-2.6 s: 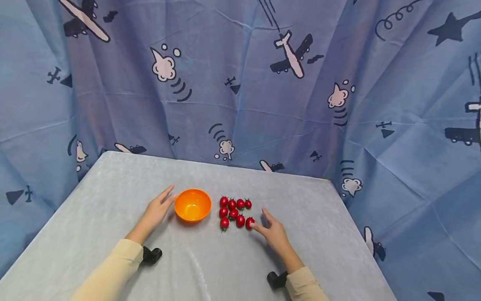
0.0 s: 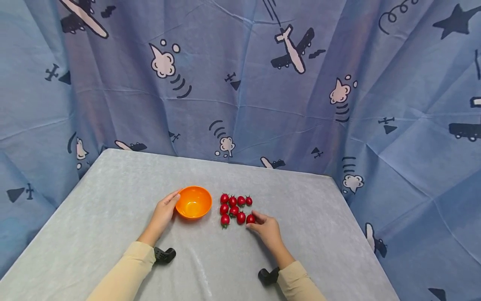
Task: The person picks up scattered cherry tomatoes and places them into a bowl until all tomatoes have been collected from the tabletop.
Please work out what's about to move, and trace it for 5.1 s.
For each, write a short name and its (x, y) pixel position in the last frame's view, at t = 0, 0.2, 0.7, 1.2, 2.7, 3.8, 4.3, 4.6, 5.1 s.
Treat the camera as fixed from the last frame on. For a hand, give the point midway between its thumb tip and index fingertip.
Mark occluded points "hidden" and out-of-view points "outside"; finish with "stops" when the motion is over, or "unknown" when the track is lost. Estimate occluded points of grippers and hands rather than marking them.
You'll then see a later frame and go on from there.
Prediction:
red cherry tomato: (251, 219) (251, 219) (252, 218) (252, 214) (226, 201) (203, 197) (197, 197) (194, 197) (191, 199)
right hand: (256, 217) (256, 217) (257, 216) (258, 211) (232, 200) (209, 195) (204, 195) (200, 196) (197, 198)

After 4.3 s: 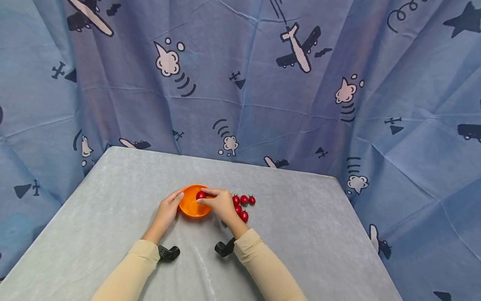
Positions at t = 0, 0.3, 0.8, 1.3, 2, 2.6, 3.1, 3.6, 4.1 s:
red cherry tomato: (201, 196) (197, 196) (194, 198) (191, 201) (190, 204) stops
right hand: (207, 194) (204, 194) (201, 197) (198, 200) (197, 204) (197, 204) (197, 202) (208, 197) (229, 196)

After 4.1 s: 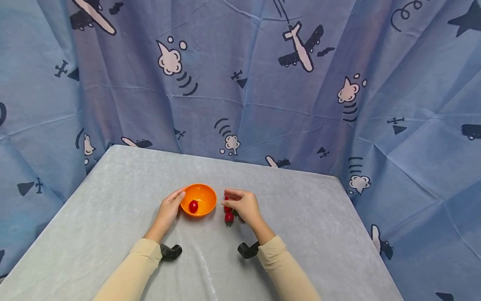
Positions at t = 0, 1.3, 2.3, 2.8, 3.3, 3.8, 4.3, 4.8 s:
red cherry tomato: (245, 216) (245, 216) (245, 216) (245, 214) (245, 214) (246, 213) (246, 208) (240, 201)
right hand: (231, 196) (256, 208) (254, 212) (252, 212) (251, 213) (253, 212) (253, 206) (248, 200)

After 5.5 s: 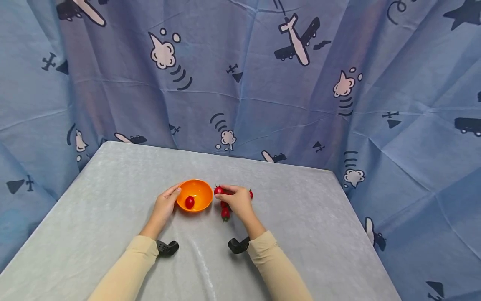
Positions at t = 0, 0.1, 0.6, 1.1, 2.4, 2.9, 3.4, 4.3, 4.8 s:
red cherry tomato: (219, 191) (215, 191) (205, 190) (200, 190) (190, 190) (189, 191) (189, 191) (189, 196) (189, 196)
right hand: (226, 189) (223, 189) (212, 189) (207, 187) (196, 188) (196, 190) (196, 190) (205, 189) (224, 187)

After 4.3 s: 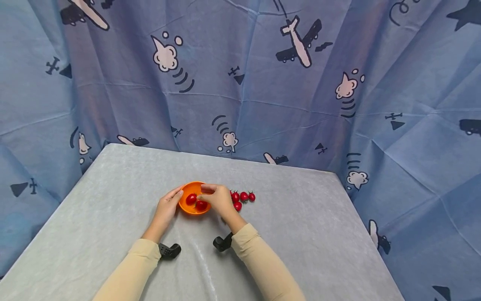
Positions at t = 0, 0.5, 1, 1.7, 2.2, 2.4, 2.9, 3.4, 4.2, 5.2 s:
right hand: (207, 191) (226, 190) (241, 195) (247, 200) (247, 202) (247, 202) (244, 204) (243, 205) (243, 204) (245, 199)

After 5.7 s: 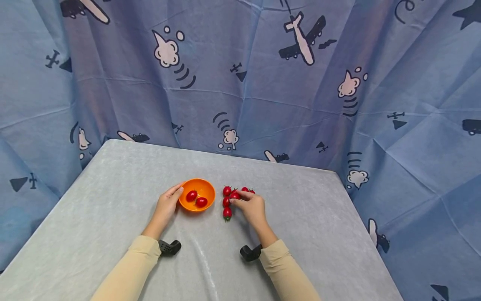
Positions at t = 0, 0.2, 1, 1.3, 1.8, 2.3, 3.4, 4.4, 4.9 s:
red cherry tomato: (235, 196) (233, 196) (224, 194) (221, 192) (216, 191) (211, 190) (202, 191) (194, 194) (193, 196)
right hand: (241, 194) (239, 194) (231, 191) (228, 189) (222, 188) (218, 188) (208, 189) (201, 193) (199, 195)

